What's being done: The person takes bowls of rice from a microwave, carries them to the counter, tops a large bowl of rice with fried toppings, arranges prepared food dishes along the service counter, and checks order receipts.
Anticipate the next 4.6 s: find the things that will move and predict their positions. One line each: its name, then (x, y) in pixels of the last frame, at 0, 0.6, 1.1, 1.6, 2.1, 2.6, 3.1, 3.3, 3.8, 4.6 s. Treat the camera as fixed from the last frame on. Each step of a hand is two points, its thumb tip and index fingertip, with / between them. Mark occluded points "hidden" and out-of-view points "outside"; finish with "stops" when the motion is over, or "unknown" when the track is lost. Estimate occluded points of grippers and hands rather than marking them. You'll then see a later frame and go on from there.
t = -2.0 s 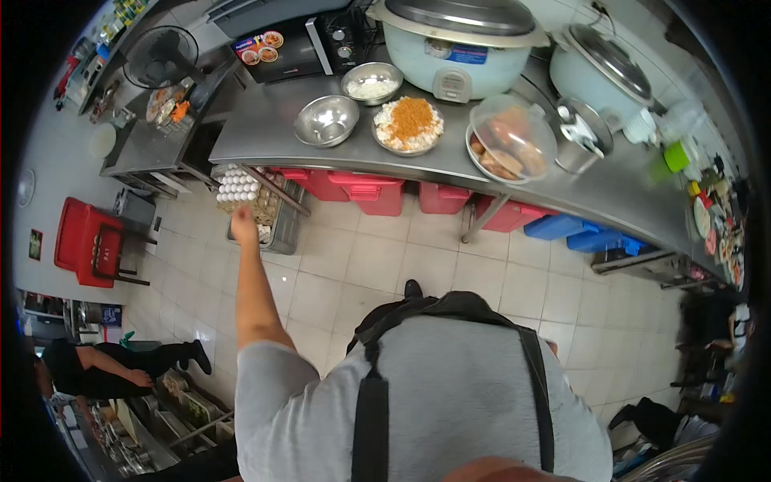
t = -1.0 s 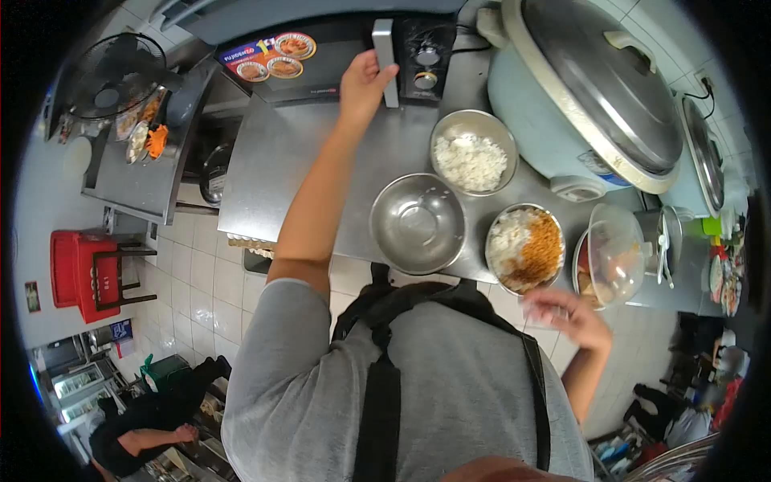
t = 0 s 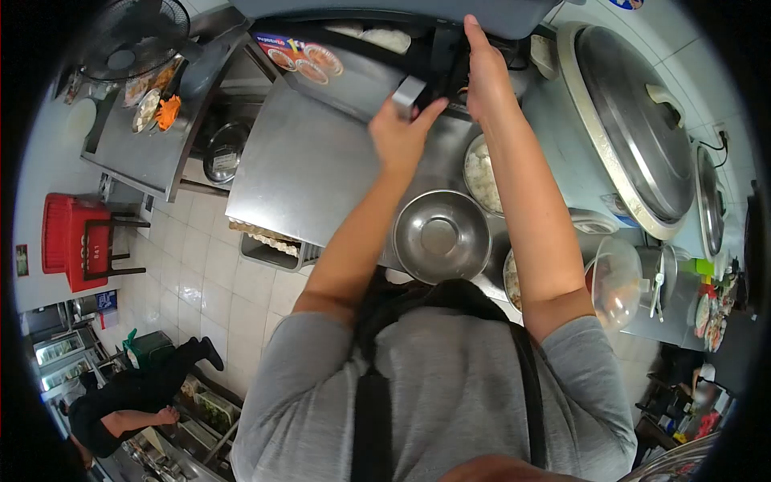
black microwave door: (343, 77) (234, 136) (236, 121) stops
small white bowl of rice: (346, 31) (346, 31) (339, 37) (349, 36) (349, 96) (659, 329) (705, 350) (706, 349) (707, 366) (713, 342)
small white bowl of rice: (388, 40) (388, 40) (381, 38) (379, 39) (523, 203) (607, 443) (650, 419) (643, 432) (648, 443) (700, 372)
left hand: (439, 103)/(417, 105) (168, 212)/(180, 186) (361, 52)/(315, 22) (363, 46)/(340, 28) (369, 111)/(333, 69) (649, 351)/(691, 325) (698, 367)/(720, 346) (700, 364)/(719, 345) (702, 376)/(716, 364) (712, 349)/(721, 338)
right hand: (466, 18)/(453, 26) (424, 44)/(480, 46) (371, 62)/(420, 26) (368, 58)/(397, 45) (493, 238)/(566, 165) (591, 446)/(622, 443) (641, 419)/(658, 421) (640, 430)/(648, 439) (647, 439)/(651, 449) (699, 373)/(705, 372)

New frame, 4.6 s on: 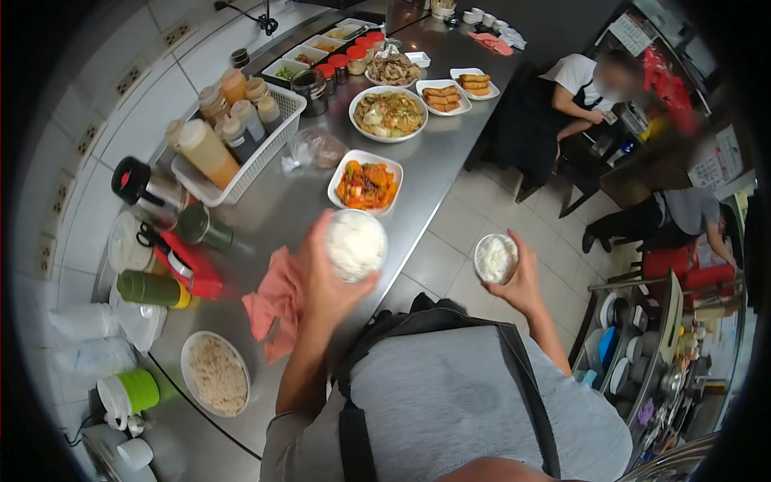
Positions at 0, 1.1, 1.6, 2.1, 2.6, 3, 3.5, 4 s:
small white bowl of rice: (355, 245) (443, 58) (443, 58) (443, 58) hidden hidden hidden hidden
small white bowl of rice: (495, 258) (464, 55) (464, 55) (464, 55) hidden hidden hidden hidden
white square plate of spring rolls: (475, 83) (475, 83) (487, 75) (403, 215) (315, 246) (315, 246) (315, 246) hidden
left hand: (372, 270)/(328, 211) (455, 61)/(443, 35) (368, 95)/(352, 78) (436, 448)/(425, 457) outside (458, 478)/(463, 474) outside outside
right hand: (488, 282)/(510, 229) (493, 72)/(490, 75) (508, 82)/(502, 82) (435, 201)/(425, 206) (348, 248)/(342, 255) outside outside outside

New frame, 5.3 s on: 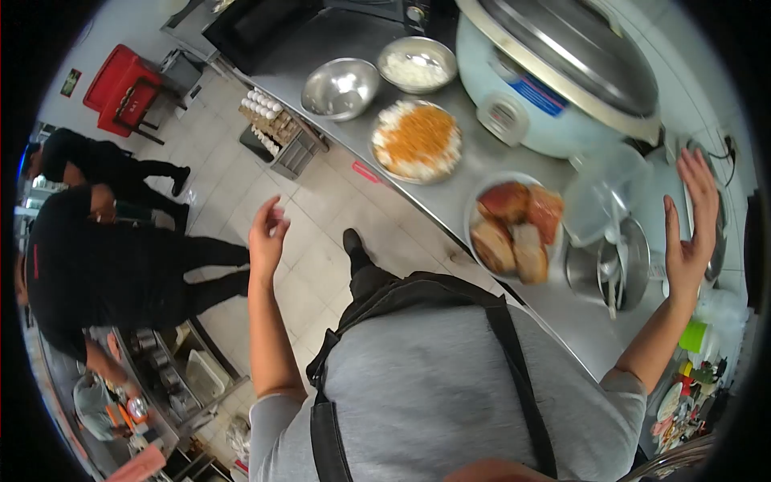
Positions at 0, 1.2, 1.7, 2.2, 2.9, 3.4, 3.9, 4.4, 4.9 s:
black microwave door: (259, 27) (259, 27) (259, 27) (259, 27) (259, 27) (303, 11) (615, 279) hidden hidden
small white bowl of rice: hidden hidden hidden (254, 1) (203, 15) outside (648, 195) (654, 462) outside
small white bowl of rice: hidden hidden hidden outside outside (431, 285) outside outside outside
left hand: (286, 219)/(279, 196) outside outside (258, 18)/outside (201, 22)/outside outside (645, 316)/(714, 153) (641, 453)/(669, 446) outside
right hand: (680, 191)/(682, 159) outside outside outside (354, 51)/(413, 23) (428, 316)/(494, 383) (514, 474)/outside outside outside

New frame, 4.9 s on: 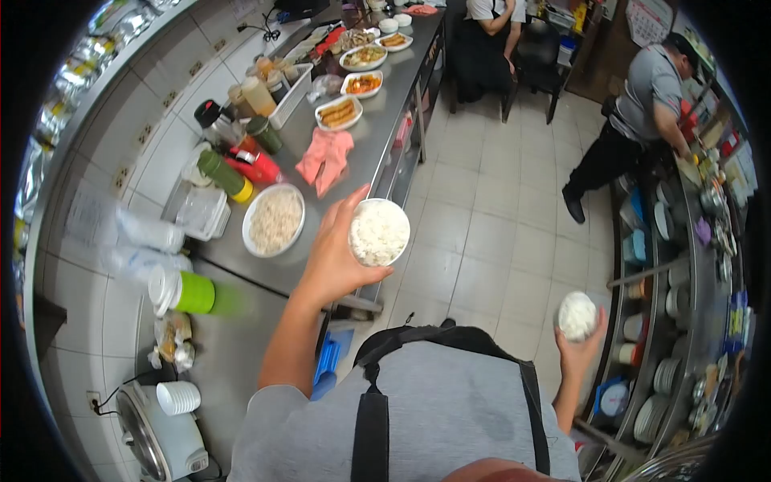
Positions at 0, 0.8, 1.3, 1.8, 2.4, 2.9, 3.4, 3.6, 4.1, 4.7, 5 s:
small white bowl of rice: (388, 25) (388, 25) (388, 25) (388, 25) (388, 25) (388, 25) (388, 25) (388, 25) (388, 25) (358, 12) (348, 15)
small white bowl of rice: (402, 19) (402, 19) (402, 19) (402, 19) (402, 19) (402, 19) (402, 19) (402, 19) (402, 19) (363, 7) (352, 10)
small white bowl of rice: (378, 231) (432, 34) (410, 30) (411, 21) (406, 23) (360, 16) (331, 21) (322, 23) stops
small white bowl of rice: (577, 316) (506, 64) (454, 14) (431, 11) (408, 9) (361, 9) (341, 14) (333, 17) stops
left hand: (387, 267)/(367, 185) (440, 33)/(423, 12) (428, 17)/(401, 7) (421, 12)/(398, 3) (414, 13)/(393, 10) (370, 9)/(352, 3) (339, 15)/(326, 9) (351, 5)/(343, 2) (393, 24)/(382, 15) (363, 15)/(351, 6) (355, 17)/(339, 12)
right hand: (562, 327)/(604, 307) (502, 76)/(514, 59) (459, 21)/(451, 5) (434, 17)/(428, 5) (410, 11)/(406, 4) (361, 11)/(360, 1) (342, 17)/(344, 6) (344, 19)/(343, 12) (413, 21)/(394, 13) (364, 11)/(365, 3) (351, 15)/(354, 5)

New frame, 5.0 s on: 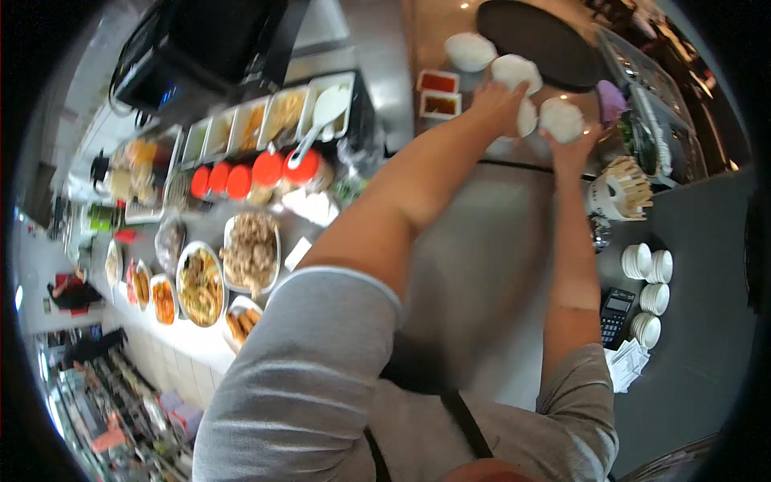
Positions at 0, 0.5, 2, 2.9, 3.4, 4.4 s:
white square plate of cut fried rolls: (245, 323) (245, 323) (245, 323) (245, 323) (257, 328) (454, 173)
white plate of pale fried meat: (251, 252) (251, 252) (538, 199) (560, 181) stops
pink cloth: (580, 333) (580, 333) (580, 333) (395, 372) (227, 408) (243, 338)
left hand: (519, 142)/(525, 81) (313, 346)/(311, 318) (214, 354)/(217, 356) (310, 394)/(338, 406) (181, 411)/(188, 413) (227, 361)/(218, 346)
right hand: (541, 125)/(597, 120) (395, 290)/(387, 263) (542, 238)/(531, 231) (322, 399)/(318, 391) (280, 335)/(280, 328) (449, 241)/(455, 234)

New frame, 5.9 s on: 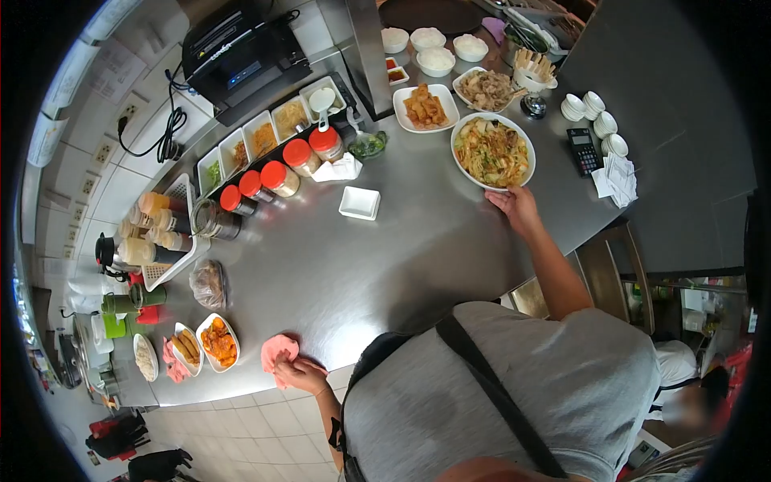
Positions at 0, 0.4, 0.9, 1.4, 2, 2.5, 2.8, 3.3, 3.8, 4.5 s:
pink cloth: (282, 358) (283, 354) (337, 316) (341, 284) (307, 350) (295, 349) (294, 348) (291, 350) (304, 343) (292, 345)
white paper order receipt: hidden hidden hidden hidden hidden hidden hidden (319, 150) (554, 161) (621, 172)
left hand: (291, 361)/(284, 351) (290, 355)/(276, 350) (323, 326)/(329, 314) (359, 306)/(307, 292) (290, 349)/(286, 340) (318, 329)/(295, 317) (313, 328)/(296, 317) (307, 326)/(296, 316) (312, 321)/(298, 313) (301, 343)/(285, 334)
right hand: (509, 181)/(501, 176) (491, 184)/(495, 171) (355, 321)/(337, 312) (339, 298)/(332, 298) (337, 322)/(337, 325) (312, 109)/(298, 86) unknown

